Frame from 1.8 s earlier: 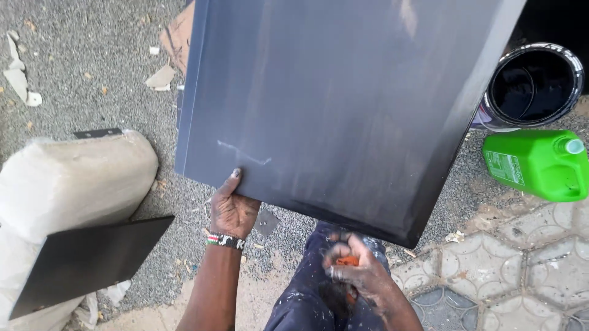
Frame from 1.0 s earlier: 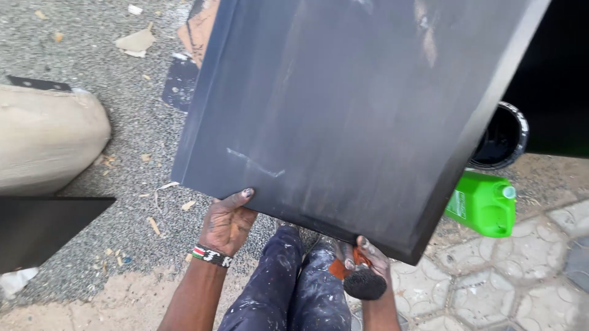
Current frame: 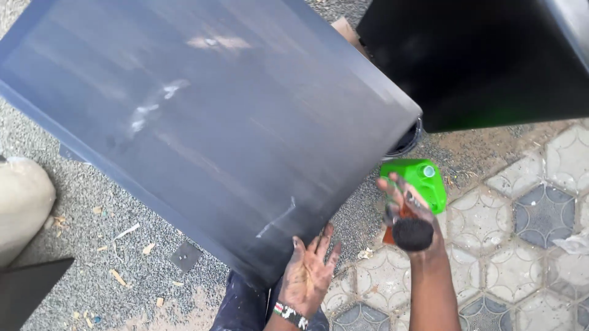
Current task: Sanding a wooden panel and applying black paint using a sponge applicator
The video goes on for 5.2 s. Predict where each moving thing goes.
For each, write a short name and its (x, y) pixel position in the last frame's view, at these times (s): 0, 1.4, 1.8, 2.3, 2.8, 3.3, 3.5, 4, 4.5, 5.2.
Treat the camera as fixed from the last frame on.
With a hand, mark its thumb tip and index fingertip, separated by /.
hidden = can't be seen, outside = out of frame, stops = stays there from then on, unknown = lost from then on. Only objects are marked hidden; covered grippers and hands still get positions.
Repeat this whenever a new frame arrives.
dark grey wooden panel: (207, 110) (237, 62) stops
black and orange sponge applicator: (410, 232) (385, 126) (381, 125) (379, 127) (374, 133) (412, 145) (389, 153) (300, 262) (311, 218) (344, 171)
left hand: (295, 239)/(312, 228) (373, 150)/(365, 148) (366, 143)/(362, 151) (361, 132)/(356, 142) (354, 139)/(352, 148) (375, 168)/(376, 177) (325, 108)/(309, 145) (315, 101)/(286, 139) (316, 96)/(289, 132) (320, 107)/(286, 140)
right hand: (409, 198)/(397, 182) (380, 125)/(382, 124) (377, 122)/(380, 125) (376, 127)/(374, 126) (376, 130)/(378, 136) (421, 149)/(414, 140) (395, 156)/(396, 145) (297, 262)/(305, 253) (314, 216)/(313, 219) (346, 173)/(351, 166)

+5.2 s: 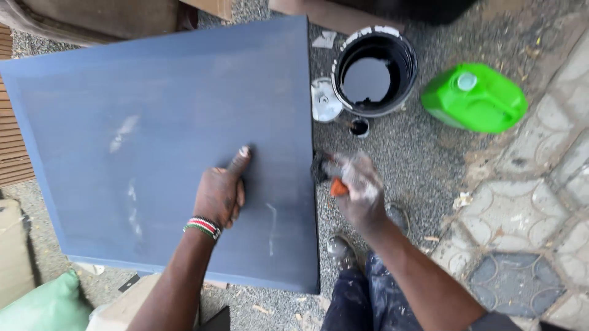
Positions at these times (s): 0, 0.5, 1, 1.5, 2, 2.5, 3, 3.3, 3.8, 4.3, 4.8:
dark grey wooden panel: (170, 152) (170, 152) (170, 152) (170, 152) (170, 152) (170, 152) (170, 152) (168, 167) (163, 163) (160, 161) (167, 173)
black and orange sponge applicator: (327, 174) outside (332, 266) (339, 77) (332, 91) (323, 167) (331, 310) (341, 278) (320, 121) outside (376, 184)
left hand: (248, 144)/(235, 198) (248, 144)/(230, 196) (239, 138)/(233, 193) (235, 138)/(229, 192) (236, 142)/(229, 197) stops
right hand: (330, 173)/(329, 165) outside (332, 264)/(345, 238) (349, 74)/(341, 67) (331, 85)/(325, 84) (334, 168)/(312, 151) (341, 313)/(327, 299) (349, 286)/(346, 270) (335, 129)/(307, 125) outside (395, 155)/(369, 163)

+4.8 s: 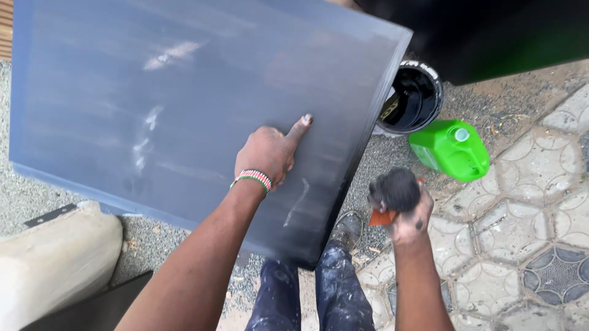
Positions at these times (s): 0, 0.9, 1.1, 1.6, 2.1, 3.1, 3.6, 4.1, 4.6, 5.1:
dark grey wooden panel: (193, 115) (255, 104) (255, 105) (227, 122) (233, 119) (211, 145) (197, 112) stops
black and orange sponge applicator: (395, 194) (246, 288) (243, 290) (250, 312) (322, 329) (421, 204) (417, 118) (396, 99) (400, 104) (392, 117)
left hand: (311, 115)/(285, 168) (114, 195)/(127, 187) (110, 186)/(123, 179) (112, 193)/(118, 187) (187, 244)/(194, 240) (314, 215)/(314, 189) (382, 180)/(384, 169) (388, 157)/(375, 145) (378, 137)/(371, 132) (368, 129)/(374, 129)
right hand: (421, 176)/(394, 175) (243, 265)/(245, 247) (238, 268)/(242, 241) (243, 288)/(243, 244) (314, 304)/(313, 234) (438, 189)/(419, 193) (419, 124)/(425, 115) (397, 102)/(401, 92) (406, 93)/(405, 98) (394, 111)/(396, 116)

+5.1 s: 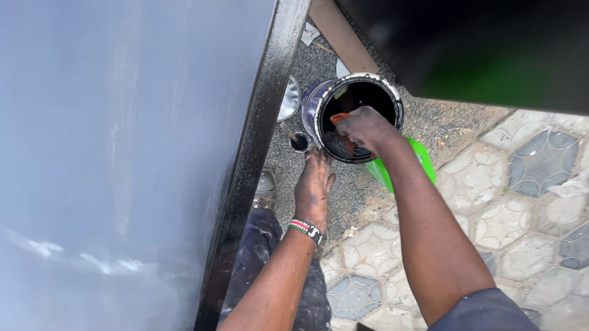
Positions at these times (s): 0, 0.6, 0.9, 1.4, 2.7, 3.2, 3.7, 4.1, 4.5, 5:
black and orange sponge applicator: (339, 138) (346, 174) (260, 150) (234, 235) outside (278, 222) (282, 96) (307, 72) (268, 150) (224, 293)
left hand: (308, 157)/(317, 149) (175, 166)/(203, 207) (159, 82)/(138, 175) (179, 110)/(129, 186) (191, 116)/(124, 181) (185, 131)/(122, 185) (176, 140)/(125, 189) (175, 166)/(138, 231) (178, 200)/(133, 272) (179, 192)/(133, 259)
right hand: (342, 131)/(344, 136) (363, 170)/(346, 148) (284, 163)/(250, 134) (244, 238)/(235, 215) outside (279, 215)/(287, 195) (291, 107)/(265, 79) (317, 65)/(315, 65) (282, 156)/(269, 120) (243, 302)/(224, 270)

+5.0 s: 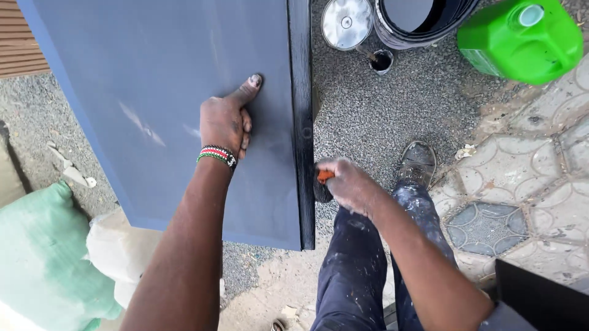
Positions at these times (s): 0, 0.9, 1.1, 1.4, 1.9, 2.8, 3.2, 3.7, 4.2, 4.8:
black and orange sponge applicator: (322, 184) (322, 254) (335, 255) (307, 239) (306, 246) (296, 40) outside (281, 81) (365, 203) (444, 48)
left hand: (258, 73)/(240, 122) (279, 108)/(255, 134) (280, 111)/(255, 137) (279, 108)/(251, 135) (280, 108)/(251, 129) (271, 110)/(247, 139) (269, 100)/(247, 134) (245, 66)/(259, 123) (248, 82)/(274, 126) (425, 139)/(418, 136)
right hand: (338, 188)/(319, 168) (320, 247)/(324, 245) (325, 263)/(337, 252) (304, 241)/(305, 228) (301, 246)/(313, 237) (303, 41)/(299, 28) outside (280, 96)/(292, 79) (364, 208)/(370, 194) (439, 39)/(446, 36)

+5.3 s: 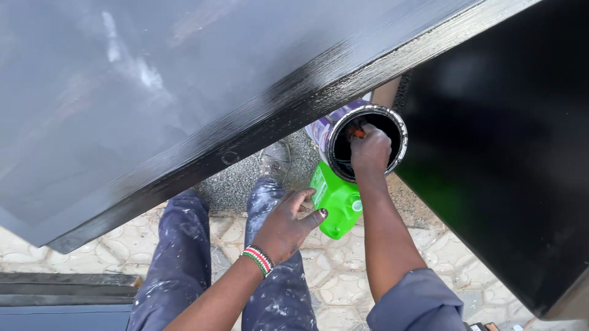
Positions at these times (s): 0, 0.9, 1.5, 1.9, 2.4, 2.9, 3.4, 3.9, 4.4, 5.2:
black and orange sponge applicator: (356, 131) (355, 148) (357, 149) (355, 158) (357, 132) (366, 151) (358, 157) (351, 152) (355, 160) (333, 76)
left hand: (323, 214)/(311, 191) (324, 165)/(320, 153) (318, 158)/(321, 151) (317, 158)/(322, 151) (318, 158)/(319, 151) (317, 160)/(320, 151) (315, 160)/(320, 152) (316, 160)/(323, 152) (320, 162)/(323, 154) outside
right hand: (356, 137)/(361, 128) (361, 151)/(360, 138) (360, 140)/(357, 138) (355, 152)/(357, 153) (352, 135)/(360, 126) (375, 144)/(372, 142) (354, 141)/(355, 152) (348, 145)/(355, 148) (360, 143)/(360, 150) (315, 78)/(314, 88)

